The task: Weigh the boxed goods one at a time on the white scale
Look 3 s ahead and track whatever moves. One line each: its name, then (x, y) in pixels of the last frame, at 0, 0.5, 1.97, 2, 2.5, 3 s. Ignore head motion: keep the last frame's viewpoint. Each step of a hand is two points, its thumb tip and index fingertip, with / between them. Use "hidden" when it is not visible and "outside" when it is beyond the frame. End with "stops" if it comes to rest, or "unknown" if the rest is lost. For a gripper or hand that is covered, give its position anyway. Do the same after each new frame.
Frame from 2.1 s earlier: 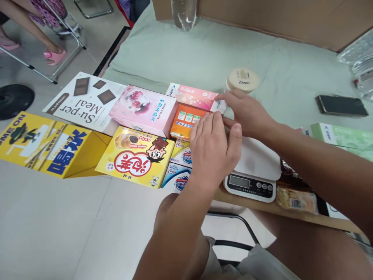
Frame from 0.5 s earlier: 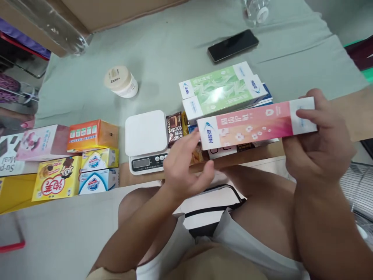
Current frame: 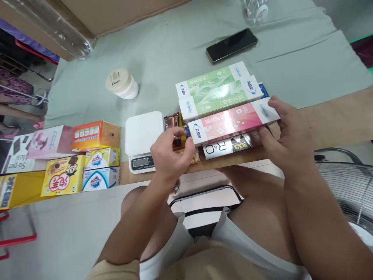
pink toothpaste box: (234, 121) (226, 124) stops
orange box: (93, 135) (93, 135) (69, 130) (71, 128) (123, 137) (119, 137)
left hand: (189, 138)/(186, 131) (195, 143)/(181, 113) (17, 161)/(40, 142) (20, 162)/(45, 142) (81, 145)/(114, 140) (83, 146)/(94, 126)
right hand: (260, 130)/(264, 103) (257, 132)/(274, 98) (89, 155)/(59, 130) (93, 155)/(63, 130) (135, 155)/(126, 129) unknown

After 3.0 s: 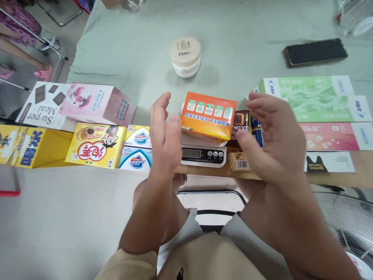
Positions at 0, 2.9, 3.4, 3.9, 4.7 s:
orange box: (208, 117) (323, 79) (352, 78) stops
blue and white Safeguard soap box: (136, 160) (136, 160) (136, 160) (136, 160) (154, 165)
left hand: (177, 116)/(172, 95) (360, 64)/(346, 60) outside (104, 151)/(111, 162) (113, 155)/(114, 165)

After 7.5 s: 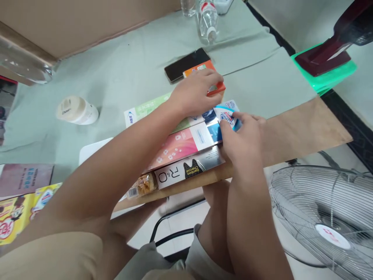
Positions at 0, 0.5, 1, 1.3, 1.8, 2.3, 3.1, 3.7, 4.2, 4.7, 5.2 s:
yellow Safeguard soap box: (45, 198) (45, 198) (45, 198) (45, 198) (45, 198) (45, 198) (54, 191) (86, 179) (35, 185) (248, 114) (230, 109)
left hand: (217, 98)/(221, 88) (212, 109)/(220, 89) (214, 104)/(222, 90) (219, 98)/(219, 92) unknown
right hand: (221, 121)/(228, 115) (217, 122)/(224, 112) (220, 117)/(225, 109) (227, 111)/(230, 101) (191, 138)/(177, 138) (34, 235)/(29, 226) (67, 201)/(54, 191) (99, 189)/(83, 173) (72, 202)/(14, 186) (233, 131)/(240, 109) (235, 120)/(230, 111)

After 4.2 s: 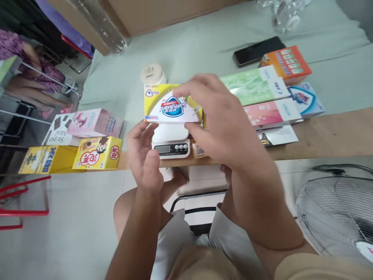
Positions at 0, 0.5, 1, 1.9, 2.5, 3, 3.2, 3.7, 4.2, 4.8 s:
yellow Safeguard soap box: (173, 105) (371, 77) (320, 85) (315, 95) stops
left hand: (158, 153)/(154, 127) (349, 65)/(344, 61) (285, 81)/(297, 78) (164, 151)/(166, 155) (147, 153)/(151, 157) (150, 149)/(152, 157) (150, 150)/(152, 157) (151, 150)/(152, 159) (151, 151)/(152, 159) (81, 183)/(80, 185)
right hand: (197, 123)/(172, 97) (337, 96)/(354, 75) (320, 97)/(314, 88) (181, 267)/(184, 261) (196, 275)/(194, 264) (186, 232)/(185, 221) (185, 244)/(184, 231) (197, 279)/(196, 263) (185, 238)/(184, 227) (132, 183)/(130, 179)

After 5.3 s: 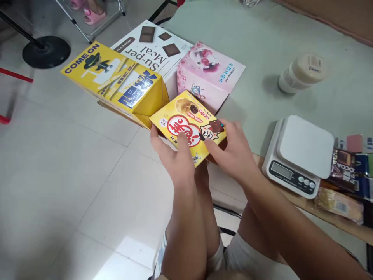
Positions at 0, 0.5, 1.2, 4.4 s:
yellow cartoon puff snack box: (188, 128) (289, 147) (319, 139) hidden
left hand: (178, 133)/(158, 122) (330, 174)/(288, 108) (323, 128)/(298, 111) outside
right hand: (205, 140)/(213, 122) (301, 197)/(318, 165) (336, 176)/(371, 155) unknown

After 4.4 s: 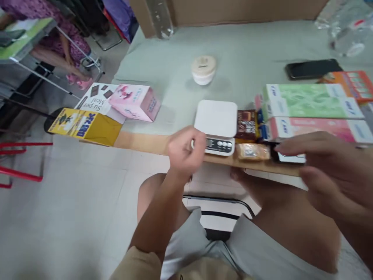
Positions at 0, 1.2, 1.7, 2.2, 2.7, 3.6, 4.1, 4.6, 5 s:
pink floral box: (134, 102) (218, 89) (221, 103) (210, 102) hidden outside outside outside hidden
left hand: (202, 131)/(202, 146) (166, 105)/(171, 103) (197, 96)/(192, 90) (200, 91)/(203, 92) unknown

